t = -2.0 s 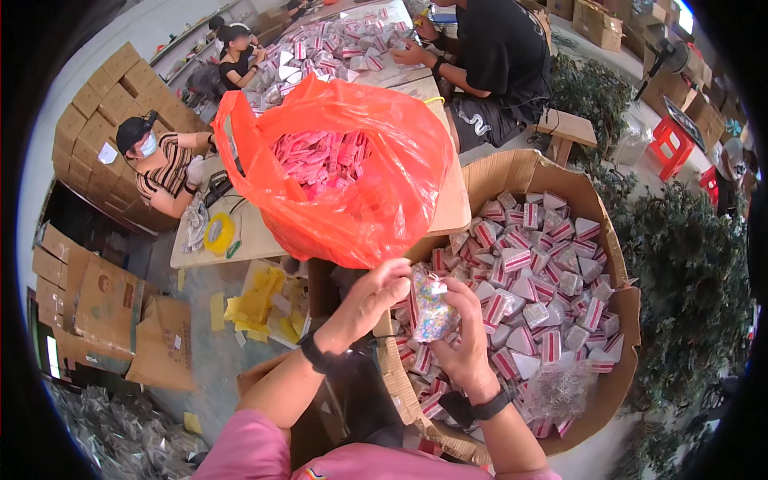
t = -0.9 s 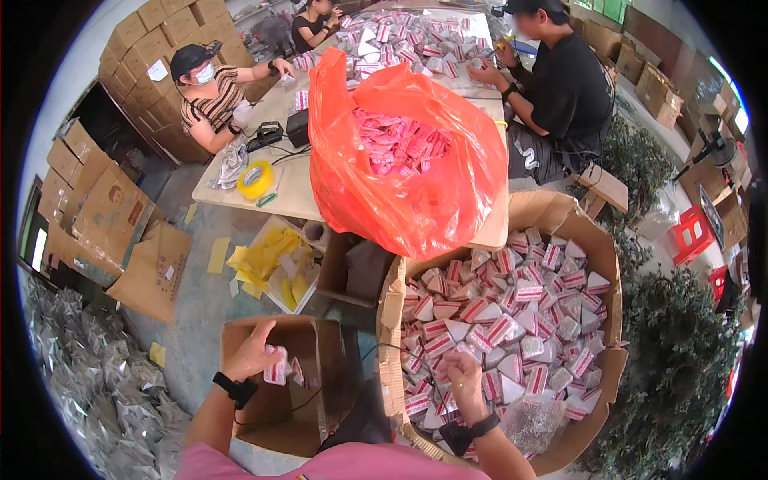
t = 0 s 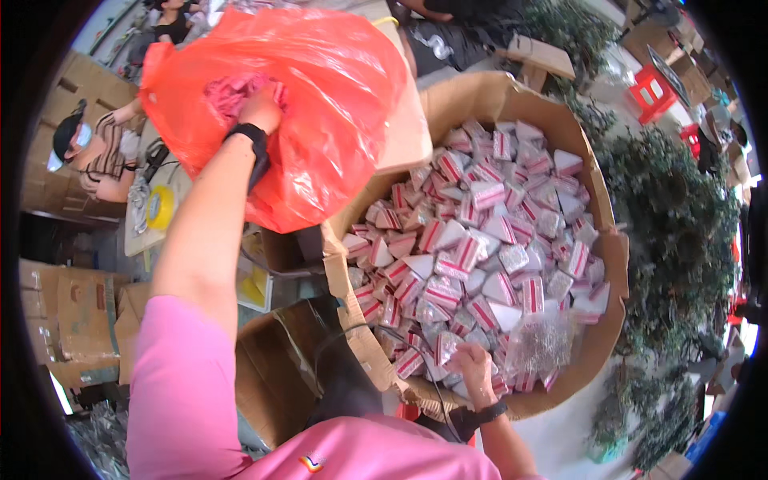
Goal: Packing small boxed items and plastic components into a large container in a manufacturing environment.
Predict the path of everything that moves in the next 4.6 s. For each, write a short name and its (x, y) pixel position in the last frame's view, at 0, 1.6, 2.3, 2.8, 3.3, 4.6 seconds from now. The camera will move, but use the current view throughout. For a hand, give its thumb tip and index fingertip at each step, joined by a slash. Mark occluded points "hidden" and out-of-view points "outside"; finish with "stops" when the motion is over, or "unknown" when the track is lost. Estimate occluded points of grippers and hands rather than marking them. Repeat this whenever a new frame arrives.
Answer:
red plastic bag: (286, 114) (278, 101) (256, 140) (256, 140) (270, 125) (272, 182)
bunch of pink tags: (252, 94) hidden (211, 141) (417, 365) (448, 364) (463, 362)
left hand: (277, 109)/(278, 91) (268, 42)/(270, 41) (223, 110)/(226, 106) (422, 356)/(421, 319) (454, 355)/(458, 320) (463, 362)/(455, 332)
right hand: (461, 354)/(457, 350) (463, 351)/(461, 349) (485, 352)/(483, 349) (525, 328)/(517, 324) (346, 91)/(351, 71) (535, 311)/(497, 334)

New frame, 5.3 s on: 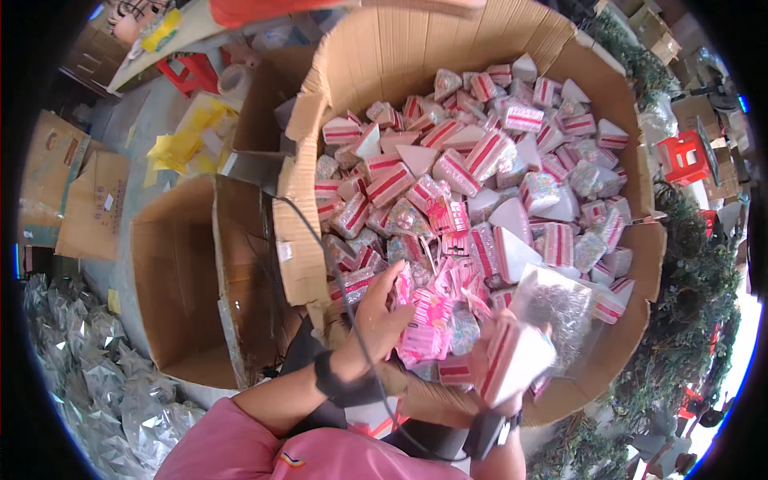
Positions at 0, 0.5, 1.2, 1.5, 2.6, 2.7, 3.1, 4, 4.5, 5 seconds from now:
bunch of pink tags: (430, 314) (407, 328) stops
wrapped cake-slice toy with sprinkles: (514, 358) (532, 375) (332, 468) (386, 471) (333, 438) (316, 439) (283, 443) (352, 446) (358, 435) (363, 429)
left hand: (408, 308)/(398, 263) (377, 281)/(375, 278) (329, 407)/(359, 410) (301, 360)/(292, 354) (334, 446)/(358, 387) (306, 446)/(350, 394) (267, 416)/(313, 377) (326, 418)/(363, 376) (346, 431)/(374, 390) (357, 431)/(387, 396)
right hand: (547, 329)/(501, 320) (557, 347)/(524, 342) (362, 443)/(315, 417) (466, 417)/(365, 407) (421, 439)/(395, 392) (413, 436)/(384, 399) (331, 422)/(329, 396) (372, 415)/(369, 398) (384, 421)/(381, 406) (395, 417)/(390, 403)

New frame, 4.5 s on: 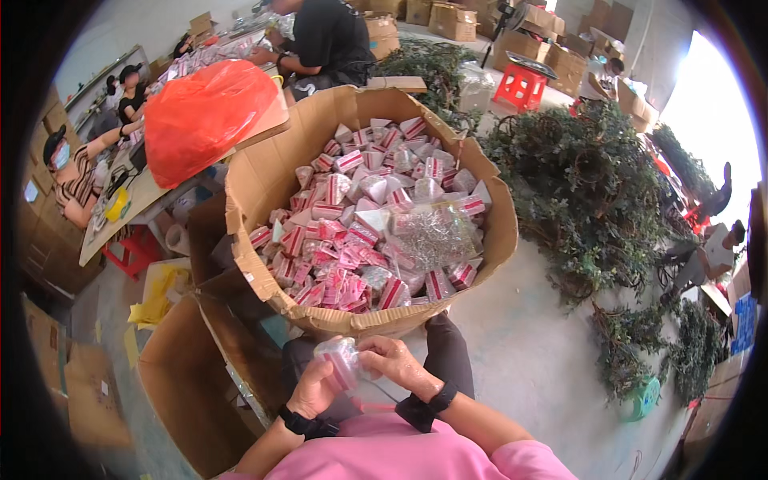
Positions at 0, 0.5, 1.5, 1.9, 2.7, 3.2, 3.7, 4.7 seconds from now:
wrapped cake-slice toy with sprinkles: (338, 361) (346, 364) (159, 237) (167, 331) (228, 407) hidden hidden hidden
left hand: (329, 363)/(341, 339) (339, 362)/(354, 342) (171, 230)/(191, 198) (167, 326)/(171, 304) (306, 328)/(297, 306) (335, 334)/(334, 301) (321, 325)/(322, 311) (327, 335)/(326, 334)
right hand: (361, 356)/(357, 353) (371, 354)/(366, 353) (386, 345)/(382, 349) (398, 347)/(394, 350) (423, 348)/(417, 350) (420, 335)/(415, 336) (382, 325)/(375, 307) (391, 332)/(391, 333)

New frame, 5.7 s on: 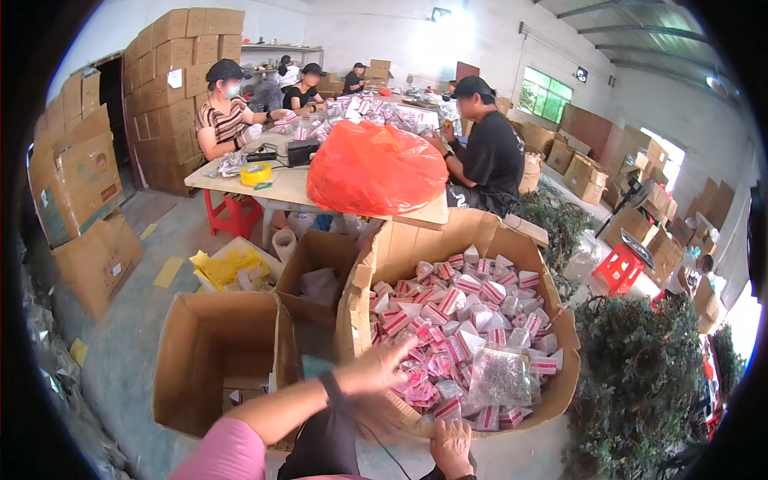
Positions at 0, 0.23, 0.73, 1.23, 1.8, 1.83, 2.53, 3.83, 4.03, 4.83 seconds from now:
small pink tag: hidden hidden hidden hidden (423, 338) (421, 341) (401, 379) (396, 380) (400, 377) (400, 384)
left hand: (405, 374)/(416, 335) (434, 220)/(440, 178) (408, 354)/(411, 347) (409, 349)/(405, 345) (422, 328)/(418, 333) (421, 326)/(419, 332) (404, 374)/(403, 379) (401, 373)/(399, 379) (403, 374)/(401, 380) (408, 377)/(406, 383)
right hand: (435, 436)/(439, 428) (437, 430)/(441, 419) (434, 434)/(437, 423) (431, 435)/(434, 425) (431, 432)/(434, 423) (432, 432)/(435, 423) (506, 368)/(507, 366) (525, 357)/(525, 360) (527, 357)/(529, 360) (513, 360)/(515, 359)

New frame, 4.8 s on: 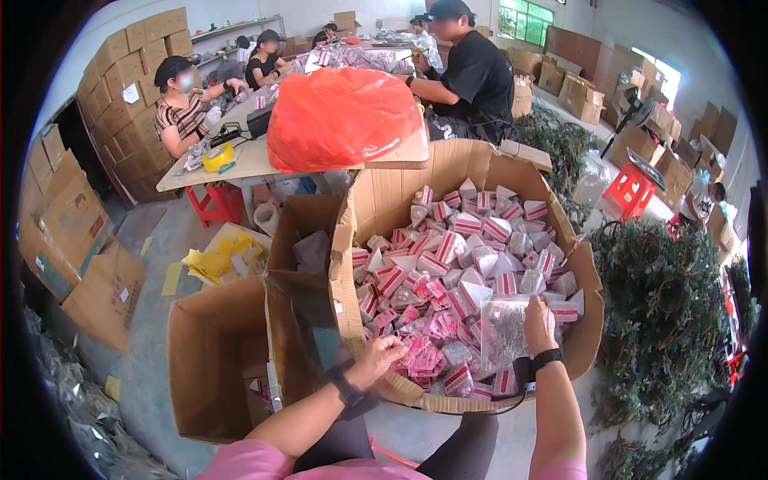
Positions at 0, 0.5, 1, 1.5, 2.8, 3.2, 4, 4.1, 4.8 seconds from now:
small pink tag: (400, 356) (404, 352) (396, 343) (415, 347) (420, 367) (420, 427) hidden hidden hidden
wrapped cake-slice toy with sprinkles: (456, 353) (456, 353) (456, 353) (456, 353) (456, 353) (456, 353) (456, 353) (461, 353) (431, 355)
left hand: (407, 347)/(406, 354) (409, 346)/(409, 352) (399, 331)/(402, 337) (414, 345)/(425, 333) (427, 372)/(437, 353) (407, 402)/(409, 396) (460, 383)/(450, 382) (464, 374)/(458, 362) (425, 363)/(425, 342)
right hand: (528, 308)/(530, 306) (546, 307)/(546, 311) (538, 311)/(534, 311) (455, 342)/(454, 347) (432, 371)/(428, 378) (417, 394)/(413, 401) (459, 422)/(461, 417) (463, 423)/(465, 417) (468, 412)/(465, 405)

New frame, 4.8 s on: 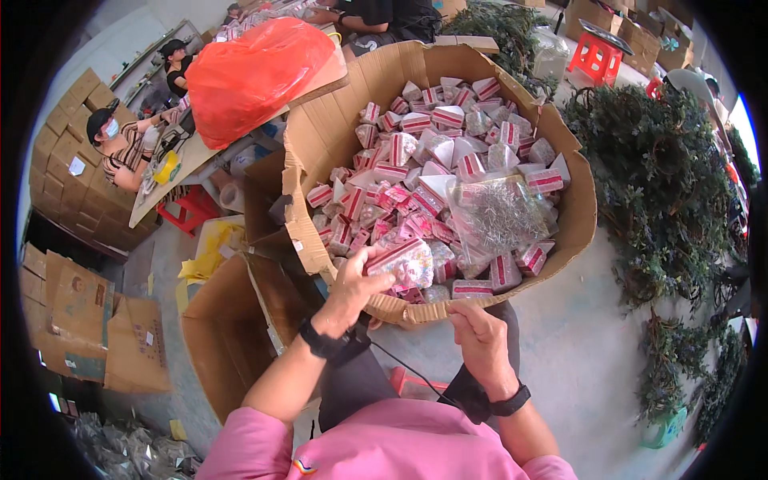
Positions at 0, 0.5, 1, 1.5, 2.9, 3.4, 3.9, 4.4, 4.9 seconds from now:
wrapped cake-slice toy with sprinkles: (402, 265) (394, 277) (398, 278) (399, 281) (402, 284) (400, 285) (402, 288) (398, 289) (380, 291)
left hand: (392, 276)/(389, 253) (394, 301)/(377, 271) (400, 306)/(380, 273) (405, 308)/(380, 270) (401, 311)/(379, 269) (406, 303)/(384, 271) (409, 308)/(383, 272) (408, 310)/(379, 275) (392, 311)/(366, 283)
right hand: (455, 318)/(450, 311) (430, 312)/(427, 302) (432, 315)/(433, 306) (434, 314)/(434, 308) (433, 310)/(430, 307) (432, 311)/(432, 313) (432, 313)/(431, 312) (428, 310)/(424, 314) (402, 301)/(412, 297)

